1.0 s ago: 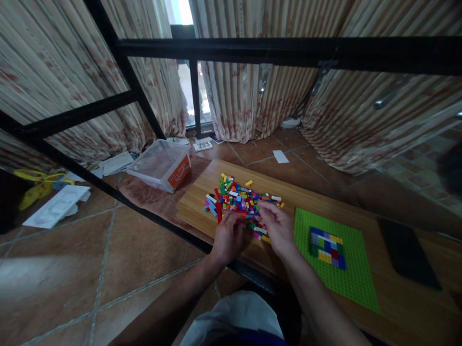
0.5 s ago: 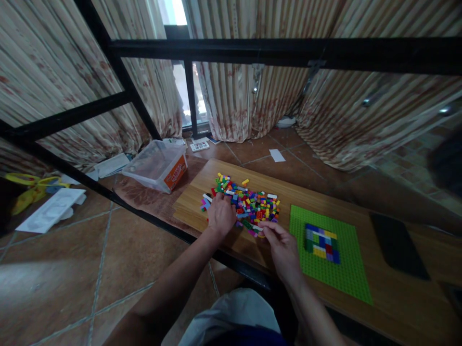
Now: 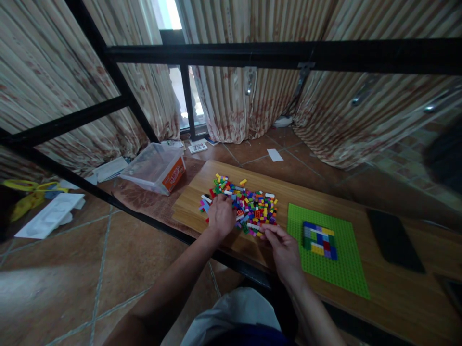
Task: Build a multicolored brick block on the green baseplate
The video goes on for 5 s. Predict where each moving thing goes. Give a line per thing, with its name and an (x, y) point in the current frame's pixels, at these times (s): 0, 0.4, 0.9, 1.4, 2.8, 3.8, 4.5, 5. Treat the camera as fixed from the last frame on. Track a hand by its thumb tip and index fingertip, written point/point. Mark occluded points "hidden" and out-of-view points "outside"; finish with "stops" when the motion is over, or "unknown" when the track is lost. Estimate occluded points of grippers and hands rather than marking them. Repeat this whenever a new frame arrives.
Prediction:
left hand: (233, 208)/(232, 205) (235, 208)/(237, 206) (257, 228)/(259, 224) (264, 234)/(262, 239) (264, 240)/(261, 240) (230, 209)/(233, 207) (236, 209)/(238, 209) (241, 210)/(241, 208)
right hand: (265, 229)/(261, 226) (266, 231)/(263, 229) (261, 228)/(258, 227) (265, 230)/(260, 235) (263, 237)/(260, 235) (248, 210)/(244, 205) (261, 222)/(257, 217) (262, 223)/(258, 220)

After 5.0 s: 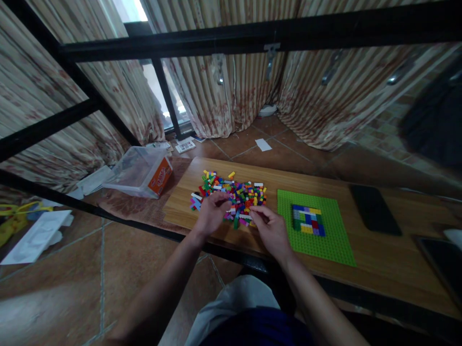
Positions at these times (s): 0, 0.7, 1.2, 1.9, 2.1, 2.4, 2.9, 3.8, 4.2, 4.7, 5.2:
light blue brick: hidden hidden hidden hidden hidden hidden hidden (253, 216) (248, 217) (229, 207) (234, 209)
left hand: (231, 203)/(230, 201) (243, 217)/(238, 213) (221, 201)/(226, 199) (224, 209)/(228, 205) (223, 211)/(227, 207) (227, 212)/(231, 208) (222, 194)/(225, 190) (254, 220)/(253, 212) (249, 218)/(247, 215) (231, 207)/(230, 207) (236, 211)/(233, 207)
right hand: (251, 212)/(248, 210) (246, 213)/(243, 214) (235, 197)/(232, 196) (247, 209)/(245, 203) (248, 207)/(245, 203) (247, 207)/(244, 202) (246, 207)/(242, 208) (254, 221)/(253, 219) (249, 219)/(247, 218) (245, 207)/(242, 205) (238, 205)/(235, 205)

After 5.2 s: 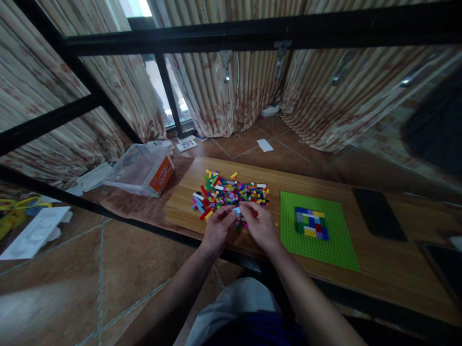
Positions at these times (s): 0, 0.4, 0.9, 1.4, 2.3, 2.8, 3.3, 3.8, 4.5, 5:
light blue brick: (238, 210) (238, 212) (219, 218) (230, 215) (272, 239) stops
small orange brick: hidden hidden hidden (278, 220) (342, 245) (345, 238) (301, 207) stops
left hand: (239, 212)/(236, 208) (242, 213)/(240, 210) (222, 217)/(219, 216) (233, 215)/(230, 212) (275, 243)/(279, 240) stops
right hand: (241, 207)/(238, 206) (241, 209)/(237, 210) (249, 207)/(247, 200) (280, 222)/(277, 211) (348, 248)/(343, 238) (349, 240)/(345, 238) (302, 208)/(303, 212) (304, 212)/(301, 203) (301, 212)/(295, 209) (302, 213)/(297, 206)

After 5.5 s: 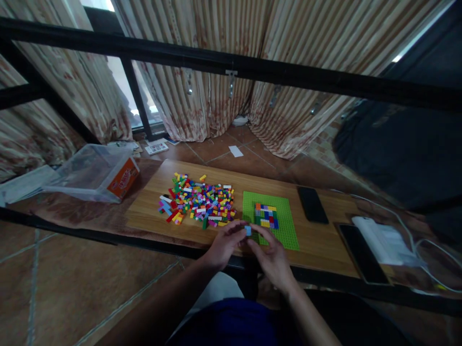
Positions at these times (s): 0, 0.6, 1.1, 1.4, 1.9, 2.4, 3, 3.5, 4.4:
light blue brick: (248, 231) (262, 224) (265, 205) stops
left hand: (248, 231)/(248, 225) (254, 227)/(254, 223) (256, 201)/(261, 195) (258, 202)/(262, 196) (258, 204)/(261, 196) (257, 204)/(262, 198) (260, 205)/(262, 198) (260, 207)/(261, 200) (259, 201)/(261, 199)
right hand: (251, 240)/(249, 226) (263, 229)/(262, 221) (262, 205)/(266, 204) (267, 205)/(264, 200) (265, 205)/(260, 204) (264, 206)/(259, 204) (299, 220)/(294, 220) (294, 226)/(289, 224) (292, 224)/(287, 226)

